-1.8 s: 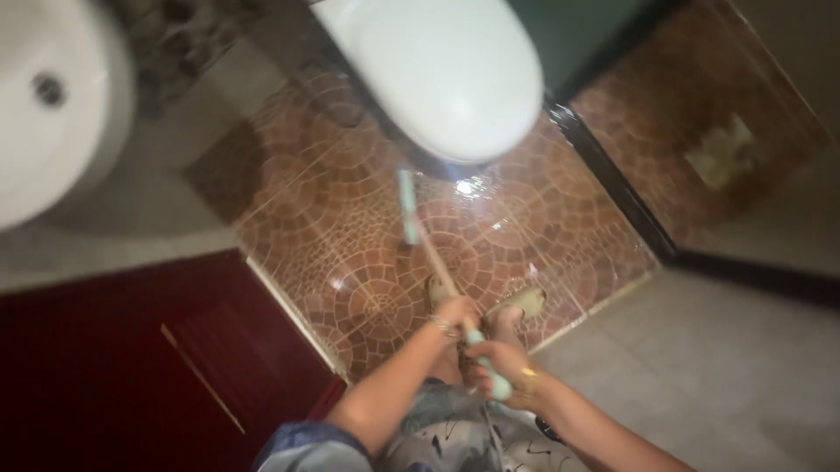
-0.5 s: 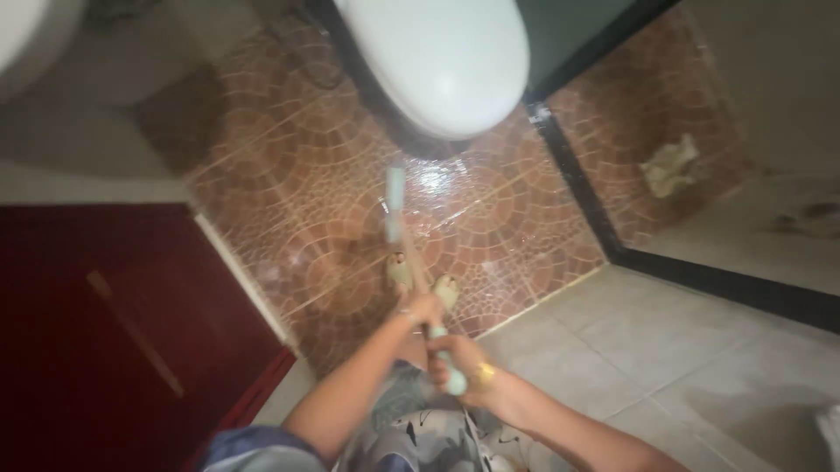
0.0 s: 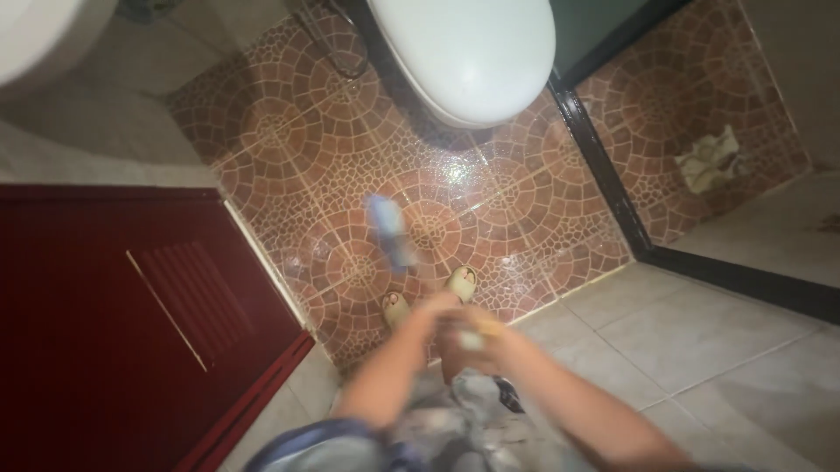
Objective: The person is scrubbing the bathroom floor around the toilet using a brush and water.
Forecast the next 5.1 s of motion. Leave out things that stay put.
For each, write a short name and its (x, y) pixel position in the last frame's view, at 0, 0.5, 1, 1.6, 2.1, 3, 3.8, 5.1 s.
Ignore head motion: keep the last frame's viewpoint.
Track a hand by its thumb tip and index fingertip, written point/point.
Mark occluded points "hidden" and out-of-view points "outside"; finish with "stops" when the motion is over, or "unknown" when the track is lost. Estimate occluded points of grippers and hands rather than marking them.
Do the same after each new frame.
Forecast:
long-handled floor brush with blue bristles: (417, 269) (555, 296) (476, 409) (364, 396) (438, 272) (528, 282) (594, 287) (559, 288)
left hand: (468, 313)/(465, 313) (513, 317)/(503, 316) (502, 307)/(500, 302) (467, 311)/(467, 308) (424, 255)/(422, 252) (474, 257)/(485, 261) (519, 261)/(524, 265) (551, 275)/(556, 278)
right hand: (452, 311)/(441, 314) (522, 360)/(519, 364) (437, 434)/(431, 438) (328, 406)/(324, 404) (386, 300)/(384, 297) (465, 318)/(460, 314) (564, 302)/(556, 294) (524, 306)/(518, 301)

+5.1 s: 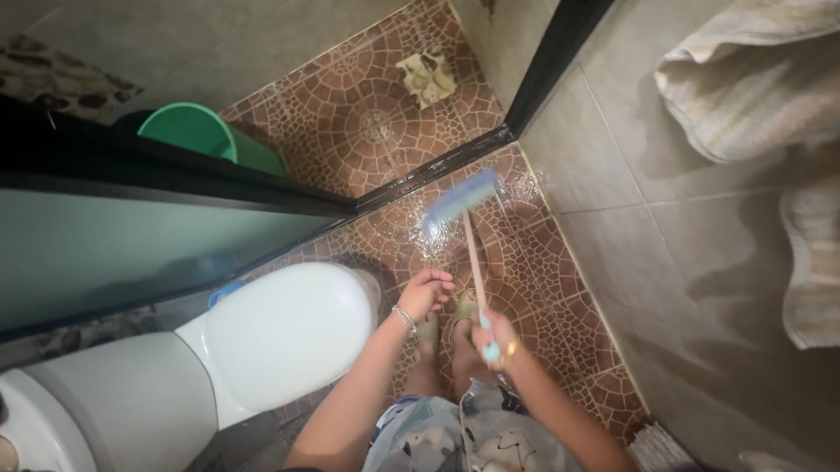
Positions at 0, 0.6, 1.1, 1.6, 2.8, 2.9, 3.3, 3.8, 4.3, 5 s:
long-handled floor brush with blue bristles: (474, 260) (528, 299) (467, 236) (455, 228) (415, 218) (415, 219) (455, 195) (468, 217) (379, 240) (382, 273)
left hand: (440, 284)/(448, 277) (444, 283)/(453, 276) (429, 278)/(438, 270) (412, 285)/(421, 275) (407, 288)/(415, 277) (393, 289)/(402, 278) (380, 296)/(385, 284) (391, 278)/(397, 268) (375, 302)/(380, 292) (339, 337)/(336, 325)
right hand: (485, 306)/(475, 315) (547, 345)/(535, 354) (497, 312)/(481, 322) (476, 277)/(464, 287) (454, 264)/(448, 274) (449, 253)/(446, 263) (476, 254)/(489, 249) (499, 250)/(506, 259) (416, 261)/(418, 271) (432, 277)/(447, 283)

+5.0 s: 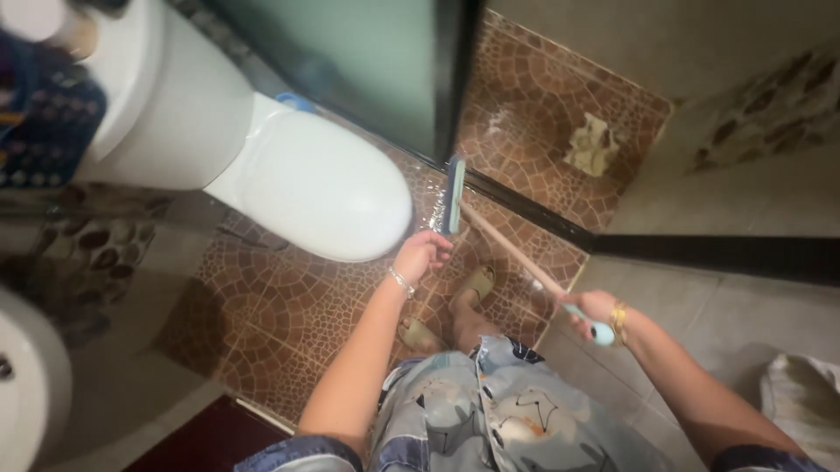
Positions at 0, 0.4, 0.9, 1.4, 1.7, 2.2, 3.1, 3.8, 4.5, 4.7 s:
long-handled floor brush with blue bristles: (512, 249) (449, 175) (326, 77) (376, 117) (414, 136) (450, 138) (394, 234) (430, 308) (348, 311) (297, 325)
left hand: (435, 256)/(445, 246) (378, 225)/(384, 213) (360, 204)/(360, 191) (362, 236)/(358, 222) (355, 219)/(352, 206) (358, 205)/(357, 192) (257, 289)/(257, 280) (284, 279)/(291, 270) (312, 277)/(319, 267) (256, 301)/(261, 293)
right hand: (560, 295)/(558, 308) (495, 208)/(500, 214) (363, 98)/(363, 88) (402, 122)/(407, 116) (441, 139)/(440, 134) (492, 130)/(487, 123) (431, 231)/(428, 246) (456, 334)/(464, 341) (374, 330)/(376, 333) (319, 338)/(326, 339)

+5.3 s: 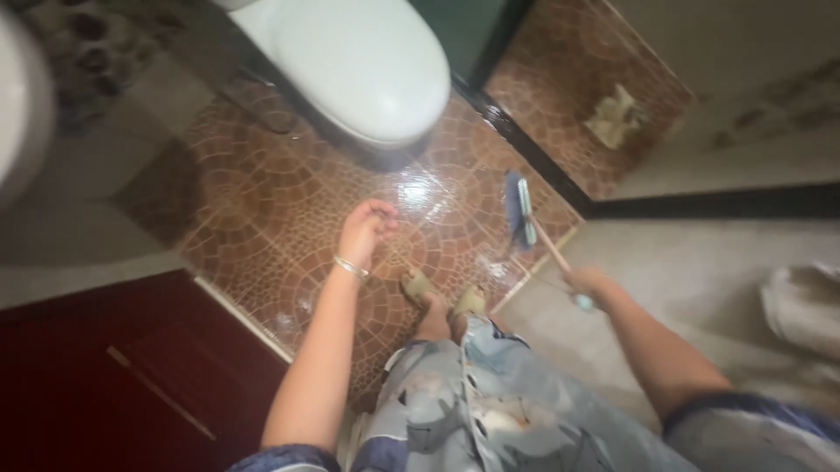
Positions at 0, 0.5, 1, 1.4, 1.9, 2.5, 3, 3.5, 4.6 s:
long-handled floor brush with blue bristles: (549, 245) (363, 246) (199, 188) (157, 134) (383, 199) (261, 206) (519, 231) (473, 277) (478, 258)
left hand: (379, 224)/(386, 210) (315, 232)/(317, 218) (183, 274)/(180, 259) (148, 257)/(149, 245) (167, 186)/(170, 174) (197, 198)/(204, 190) (316, 219)/(323, 213) (382, 229)/(391, 224) (382, 214)/(393, 212)
right hand: (569, 297)/(565, 287) (406, 285)/(409, 287) (239, 213)/(251, 216) (224, 165)/(208, 146) (417, 223)/(425, 231) (311, 232)/(304, 216) (536, 261)/(542, 255) (516, 306)/(505, 297) (450, 297)/(458, 292)

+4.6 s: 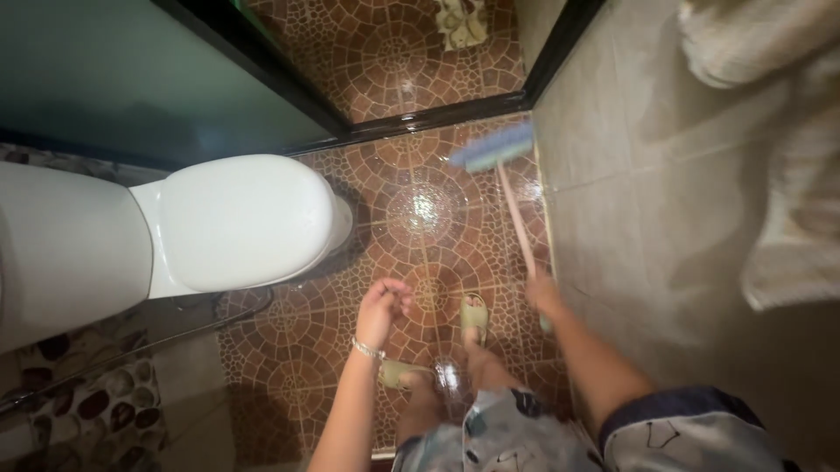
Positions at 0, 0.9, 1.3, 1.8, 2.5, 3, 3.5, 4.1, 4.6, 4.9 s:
long-handled floor brush with blue bristles: (516, 220) (512, 192) (463, 246) (304, 369) outside (130, 461) (166, 461) outside (210, 421) (245, 368)
chrome bidet sprayer with hose: outside outside outside outside outside (26, 368) outside (274, 320) (359, 333) (402, 310)
left hand: (394, 296)/(401, 286) (424, 283)/(430, 277) (438, 296)/(435, 274) (323, 366)/(311, 349) outside (137, 457)/(139, 451) (175, 459)/(178, 467) (172, 469)/outside (225, 414)/(228, 424) (261, 373)/(263, 380)
right hand: (528, 276)/(531, 264) (523, 284)/(530, 261) (464, 291)/(469, 269) (299, 383)/(310, 379) outside outside outside (214, 365)/(224, 356) (320, 357)/(333, 355) (365, 326)/(373, 326)

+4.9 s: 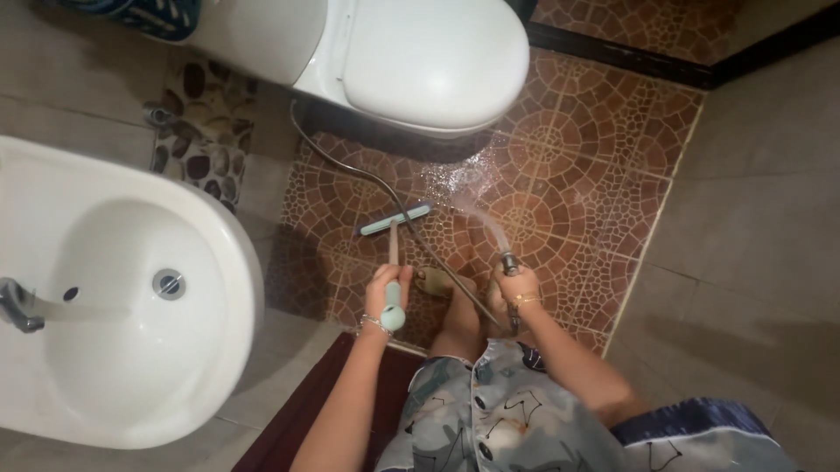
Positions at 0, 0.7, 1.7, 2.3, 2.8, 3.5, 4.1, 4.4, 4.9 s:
long-handled floor brush with blue bristles: (394, 256) (469, 264) (419, 294) (503, 256) (543, 241) (450, 281) (538, 258) (460, 270) (532, 225)
chrome bidet sprayer with hose: (511, 274) (514, 279) (498, 257) (499, 248) (511, 248) (500, 255) (524, 248) (509, 256) (554, 246)
left hand: (410, 270)/(405, 276) (471, 275)/(472, 276) (421, 339)/(415, 342) (469, 290)/(466, 293) (509, 303)/(508, 289) (444, 334)/(436, 327) (504, 313)/(491, 305) (437, 335)/(426, 326) (516, 273)/(503, 275)
right hand: (493, 274)/(498, 278) (514, 273)/(534, 261) (497, 257)/(503, 260) (500, 244)/(502, 241) (514, 229)/(512, 236) (505, 236)/(506, 240) (535, 224)/(538, 226) (520, 233)/(520, 236) (562, 218)/(561, 222)

